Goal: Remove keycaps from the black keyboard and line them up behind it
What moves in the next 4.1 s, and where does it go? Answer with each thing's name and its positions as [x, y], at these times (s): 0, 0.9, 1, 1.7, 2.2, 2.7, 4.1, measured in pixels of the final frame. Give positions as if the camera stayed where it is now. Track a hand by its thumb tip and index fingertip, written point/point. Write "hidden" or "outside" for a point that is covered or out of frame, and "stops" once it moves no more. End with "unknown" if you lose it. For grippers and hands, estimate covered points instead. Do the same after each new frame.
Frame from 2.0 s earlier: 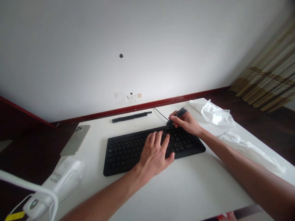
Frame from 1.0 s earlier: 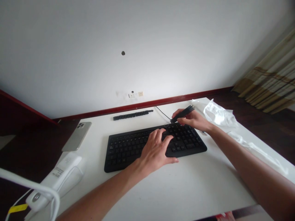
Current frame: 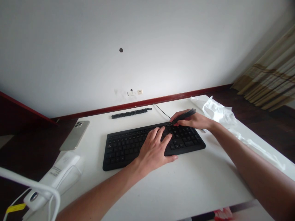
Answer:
black keycap puller: [183, 116] [179, 116] [179, 116] [176, 115] [181, 118] [183, 126] [182, 120]
right hand: [177, 124]/[171, 122] [171, 125]/[168, 126] [170, 125]/[167, 126] [168, 122]/[168, 124] [173, 126]/[169, 125] [174, 134]/[168, 132] [172, 130]/[169, 128]

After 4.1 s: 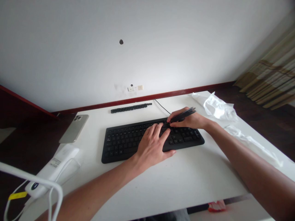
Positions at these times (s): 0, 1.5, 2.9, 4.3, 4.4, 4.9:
black keycap puller: [182, 115] [180, 116] [168, 120] [176, 108] [175, 111] [171, 115]
left hand: [175, 151]/[170, 130] [175, 151]/[169, 130] [176, 151]/[169, 130] [174, 146]/[169, 125] [170, 140]/[166, 122] [168, 138]/[167, 126]
right hand: [171, 125]/[168, 123] [167, 125]/[166, 124] [169, 125]/[175, 127] [170, 112]/[176, 121] [169, 114]/[178, 120] [168, 119]/[177, 121]

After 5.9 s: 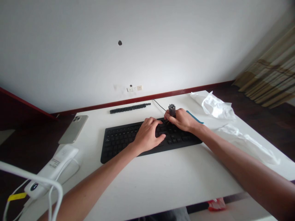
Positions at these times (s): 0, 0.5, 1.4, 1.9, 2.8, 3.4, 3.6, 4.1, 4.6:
black keycap puller: [172, 112] [168, 112] [155, 116] [169, 112] [170, 111] [170, 111] [175, 111] [182, 110] [185, 108]
left hand: [164, 134]/[163, 124] [164, 134]/[163, 127] [161, 141]/[162, 129] [161, 140]/[165, 125] unknown
right hand: [167, 116]/[167, 120] [163, 116]/[170, 126] [154, 120]/[160, 126] [163, 114]/[168, 122] [165, 115]/[169, 122] [166, 114]/[170, 122] [170, 113]/[173, 121] [173, 108]/[172, 118] [176, 108]/[173, 116]

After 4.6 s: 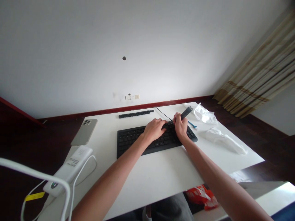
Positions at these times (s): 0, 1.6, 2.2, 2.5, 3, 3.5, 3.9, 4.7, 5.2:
black keycap puller: [184, 114] hidden [136, 112] [115, 113] [116, 115] stops
black keycap: hidden hidden hidden hidden hidden hidden [164, 128] [158, 114] [150, 113]
left hand: [166, 129]/[167, 124] [170, 125]/[168, 120] [136, 116]/[137, 115] [116, 116]/[117, 116] [117, 118]/[118, 120] stops

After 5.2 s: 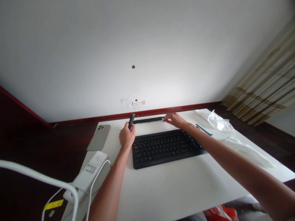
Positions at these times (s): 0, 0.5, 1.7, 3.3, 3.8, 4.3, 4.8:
black keycap puller: [131, 122] [131, 122] [161, 128] [163, 130] [170, 120] stops
left hand: [132, 125]/[133, 127] [132, 125]/[132, 127] [156, 131]/[155, 127] [152, 137]/[151, 144] unknown
right hand: [165, 120]/[164, 122] [165, 119]/[163, 120] [160, 129]/[158, 127] [159, 134]/[154, 132] [166, 122]/[163, 123] stops

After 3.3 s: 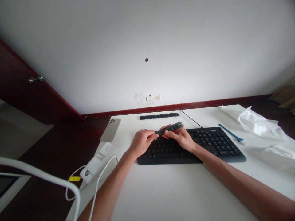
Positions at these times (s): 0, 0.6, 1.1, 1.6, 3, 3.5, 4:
black keycap puller: [170, 128] [181, 118] stops
right hand: [164, 132]/[160, 130] [175, 120]/[173, 120] [175, 119]/[173, 120] stops

